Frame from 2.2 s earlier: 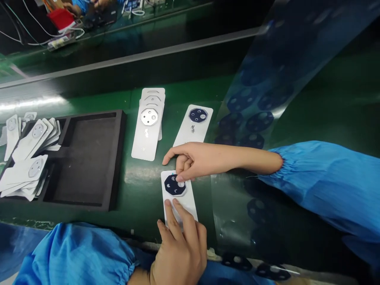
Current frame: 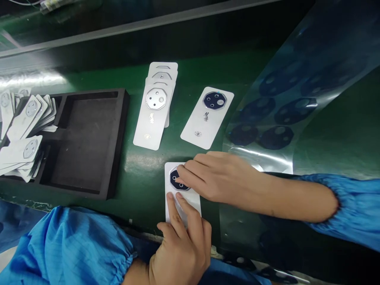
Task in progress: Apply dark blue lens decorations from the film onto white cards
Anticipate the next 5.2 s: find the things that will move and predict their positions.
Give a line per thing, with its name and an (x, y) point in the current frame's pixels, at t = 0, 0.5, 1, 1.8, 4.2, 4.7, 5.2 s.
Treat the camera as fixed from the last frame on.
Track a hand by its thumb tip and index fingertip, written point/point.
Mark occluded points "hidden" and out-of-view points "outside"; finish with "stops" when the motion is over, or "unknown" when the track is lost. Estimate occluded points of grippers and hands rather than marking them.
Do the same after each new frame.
white card: (183, 196) (184, 196) (183, 197) (206, 120) hidden hidden (205, 120)
dark blue lens decoration: (180, 179) (181, 179) (182, 179) (214, 96) hidden hidden (211, 101)
white card: (151, 118) (151, 118) (151, 118) hidden (148, 120) (151, 164) (153, 211)
left hand: (191, 221)/(189, 211) (194, 222)/(189, 211) (197, 223)/(188, 214) (230, 234)/(245, 206) (163, 137)/(146, 115) unknown
right hand: (182, 173)/(188, 174) (174, 161)/(187, 162) (171, 183)/(187, 170) (227, 69)/(215, 83) unknown

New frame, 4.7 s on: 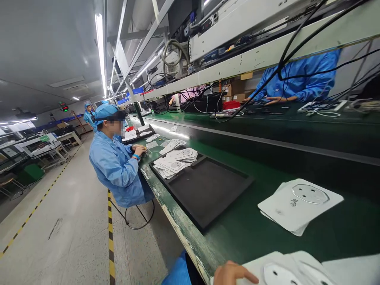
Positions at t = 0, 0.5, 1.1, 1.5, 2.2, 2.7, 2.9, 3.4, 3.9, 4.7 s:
white card: (256, 243) (236, 284) (246, 282) outside (249, 279) (243, 282) (242, 280) (240, 282) (242, 283) (244, 283)
dark blue lens decoration: hidden hidden (326, 251) (294, 271) outside (268, 273) (270, 274) (270, 276) stops

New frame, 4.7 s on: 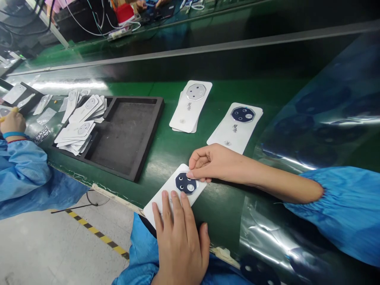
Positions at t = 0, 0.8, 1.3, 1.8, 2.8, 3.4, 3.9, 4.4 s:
white card: (175, 198) (175, 198) (174, 197) (171, 194) (226, 127) (219, 136) stops
dark blue lens decoration: (186, 184) (187, 183) (185, 183) (185, 178) (239, 108) (222, 121) stops
clear film strip with blue decorations: (309, 131) (309, 131) (309, 131) (309, 131) (309, 131) (304, 132) (318, 139) (325, 151)
left hand: (199, 223)/(186, 194) (200, 221)/(185, 194) (198, 220)/(185, 193) (196, 220)/(184, 194) (193, 225)/(195, 212) (303, 283)/(285, 236) (278, 254)/(268, 219) (282, 260)/(271, 222)
right hand: (186, 180)/(192, 172) (186, 181)/(192, 172) (189, 177)/(192, 174) (179, 182)/(190, 172) (243, 102)/(237, 94) (328, 158)/(309, 147) (297, 202)/(281, 189) (341, 223)/(300, 225)

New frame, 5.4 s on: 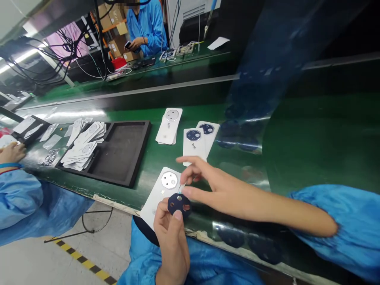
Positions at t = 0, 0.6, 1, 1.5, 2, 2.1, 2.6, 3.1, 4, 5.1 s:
white card: (160, 196) (162, 196) (164, 196) (165, 195) (165, 195) (165, 196) (165, 195) (165, 195) (164, 195) (194, 149)
dark blue lens decoration: (179, 206) (166, 181) (167, 179) (169, 179) (170, 180) (169, 180) (169, 180) (170, 179) (170, 180) (195, 132)
left hand: (178, 209)/(177, 209) (186, 216)/(175, 197) (188, 214)/(174, 194) (185, 216)/(174, 194) (186, 216)/(173, 193) (186, 216)/(173, 193) (187, 216)/(173, 193) (187, 216)/(173, 194) (191, 213)/(174, 195) (197, 224)/(203, 215)
right hand: (183, 192)/(174, 166) (166, 174)/(165, 170) (167, 174)/(169, 174) (168, 174)/(170, 174) (169, 174)/(171, 174) (169, 174)/(170, 174) (169, 174)/(170, 175) (169, 174)/(171, 175) (170, 174)/(172, 177) (190, 124)/(188, 126)

